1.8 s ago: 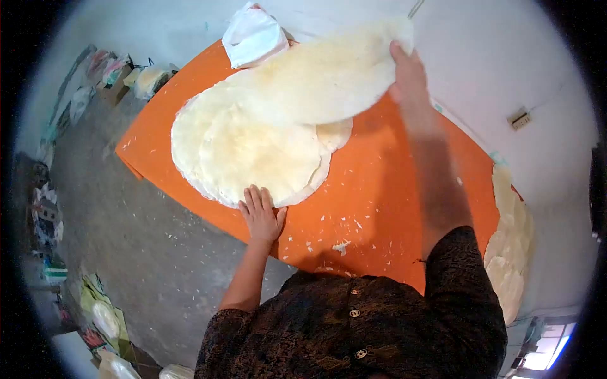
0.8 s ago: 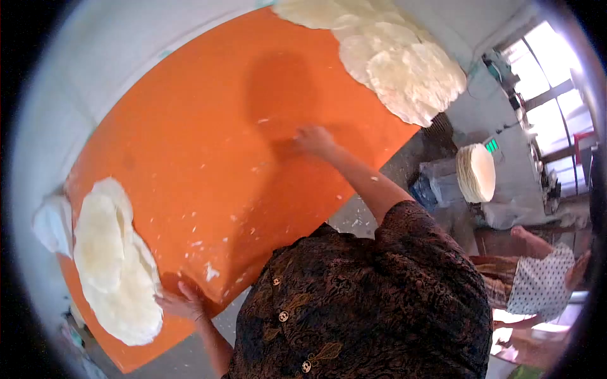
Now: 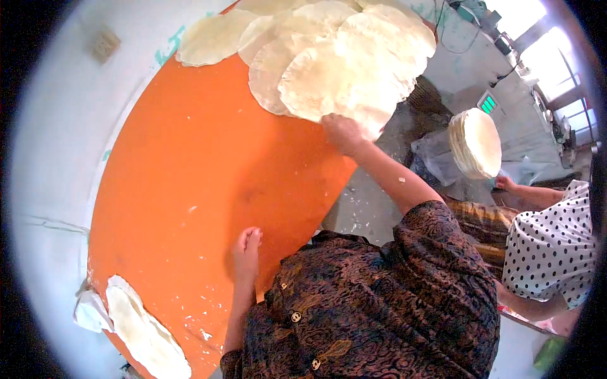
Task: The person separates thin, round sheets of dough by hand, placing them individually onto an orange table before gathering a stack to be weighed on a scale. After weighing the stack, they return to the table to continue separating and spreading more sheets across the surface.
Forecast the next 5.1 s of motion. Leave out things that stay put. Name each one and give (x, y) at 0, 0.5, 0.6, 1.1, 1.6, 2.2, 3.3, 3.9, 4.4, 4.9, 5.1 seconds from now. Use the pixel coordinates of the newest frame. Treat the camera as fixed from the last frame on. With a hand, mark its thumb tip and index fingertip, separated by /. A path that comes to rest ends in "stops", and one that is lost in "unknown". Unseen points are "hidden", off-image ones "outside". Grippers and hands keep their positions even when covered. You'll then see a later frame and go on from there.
thin round dough sheet: (334, 85) (270, 183) (268, 186) (216, 218) (178, 245) (146, 271) (153, 325) hidden hidden hidden hidden
thin round dough sheet: (270, 71) (270, 71) (270, 71) (297, 71) (221, 205) (205, 260) (187, 282) (169, 310) (95, 346) (134, 336) (133, 335)
left hand: (256, 233)/(258, 229) (230, 218)/(237, 213) (227, 221)/(233, 215) (219, 272)/(211, 255) (189, 266)/(198, 255) (175, 290)/(179, 284) (184, 329)/(185, 322) (133, 333)/(134, 329) (108, 372)/(105, 367) (148, 349)/(143, 347) (156, 344)/(148, 341)
right hand: (330, 130)/(328, 126) (269, 152)/(264, 142) (280, 125)/(285, 114) (285, 103)/(284, 98) (235, 263)/(230, 259) (212, 313)/(208, 309) (178, 259)/(182, 264) (212, 250)/(210, 244) (212, 247)/(211, 245) (208, 253)/(207, 248) (213, 257)/(210, 251)

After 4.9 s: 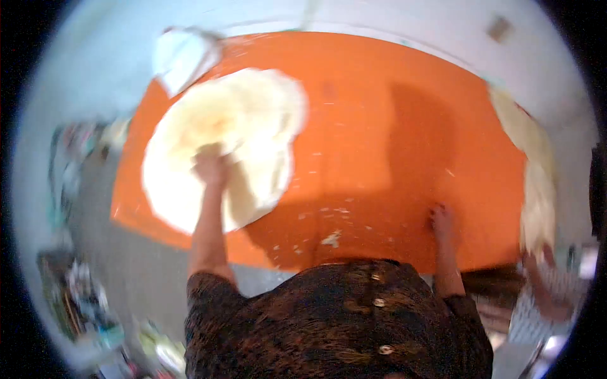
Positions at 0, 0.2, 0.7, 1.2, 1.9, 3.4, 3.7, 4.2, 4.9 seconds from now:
thin round dough sheet: hidden hidden (552, 252) (552, 252) (552, 252) (550, 233) (538, 233) (494, 215) (520, 172)
left hand: (223, 158)/(216, 148) (227, 165)/(222, 153) (340, 224)/(337, 201) (336, 210)/(334, 190) (352, 204)/(350, 183) (441, 225)/(442, 210) (468, 217)/(464, 213) (450, 216)/(446, 211) (518, 193)/(514, 185)
right hand: (436, 205)/(436, 202) (437, 211)/(438, 206) (454, 244)/(465, 240) (450, 236)/(461, 231) (455, 228)/(465, 223) (523, 213)/(522, 212) (491, 207)/(488, 202) (521, 231)/(523, 229) (527, 243)/(530, 238)

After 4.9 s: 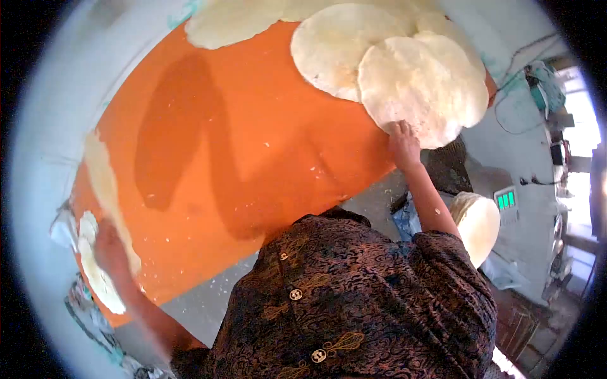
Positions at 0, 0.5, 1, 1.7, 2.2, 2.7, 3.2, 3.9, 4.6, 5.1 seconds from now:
thin round dough sheet: (107, 194) (174, 200) (190, 237) stops
thin round dough sheet: (410, 91) (411, 92) (312, 103) (139, 135) stops
thin round dough sheet: (337, 49) (337, 49) (337, 49) (337, 49) (349, 51) (342, 71) (277, 85) (189, 163) stops
thin round dough sheet: hidden hidden hidden hidden hidden (338, 47) (338, 47) (338, 47) (339, 54) (311, 71)
left hand: (114, 227)/(111, 219) (224, 217)/(207, 205) (221, 219)/(203, 208) (222, 217)/(204, 207) (225, 213)/(206, 203) (290, 116)/(293, 119) (300, 154)/(311, 156) (246, 200)/(257, 200) (244, 198)/(255, 201) (244, 203)/(252, 205)
right hand: (394, 137)/(396, 125) (388, 130)/(393, 116) (278, 69)/(290, 70) (236, 124)/(242, 122) (333, 84)/(330, 75) (378, 63)/(371, 66) (238, 49)/(239, 54) (309, 91)/(314, 77) (348, 94)/(342, 80) (289, 49)/(294, 47)

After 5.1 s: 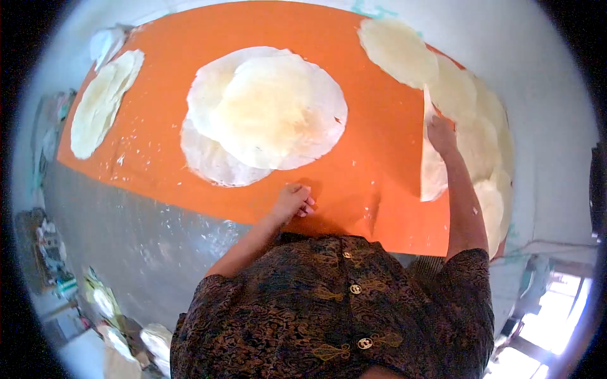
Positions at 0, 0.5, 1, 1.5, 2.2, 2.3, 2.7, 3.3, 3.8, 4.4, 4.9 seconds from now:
thin round dough sheet: (433, 153) (240, 53) (236, 105) stops
thin round dough sheet: (397, 52) (397, 52) (397, 52) (398, 50) (378, 127) (378, 151) (394, 191) (393, 195) (363, 128) (244, 25) (255, 72)
left hand: (308, 187)/(309, 194) (294, 191)/(290, 186) (295, 191)/(293, 181) (294, 186)/(295, 176) (317, 149)/(328, 156) (321, 140)/(337, 145) (352, 160)/(357, 164) (369, 169)/(362, 169) (341, 86)/(339, 89) (272, 18)/(267, 22) (253, 57)/(253, 58)
right hand: (429, 124)/(430, 125) (308, 25)/(310, 18) (325, 86)/(328, 85) (385, 69)/(390, 62) (398, 181)/(398, 180) (399, 212)/(397, 208) (400, 228)/(405, 207) (373, 176)/(369, 174) (466, 221)/(458, 212) (456, 227)/(455, 217) (455, 233)/(456, 225)

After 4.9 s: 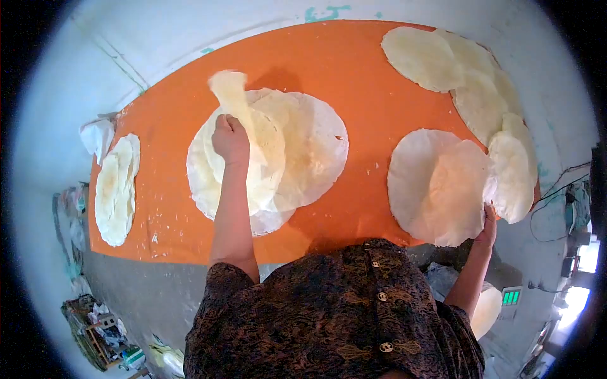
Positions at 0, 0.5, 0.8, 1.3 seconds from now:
thin round dough sheet: (242, 128) (256, 135) stops
thin round dough sheet: (439, 187) (443, 188) (416, 171) (284, 127)
left hand: (233, 117)/(234, 118) (304, 148)/(298, 141) (343, 215)/(337, 222) (256, 193)/(271, 185)
right hand: (485, 203)/(483, 194) (490, 191)/(486, 177) (443, 122)/(435, 108) (360, 138)/(353, 129)

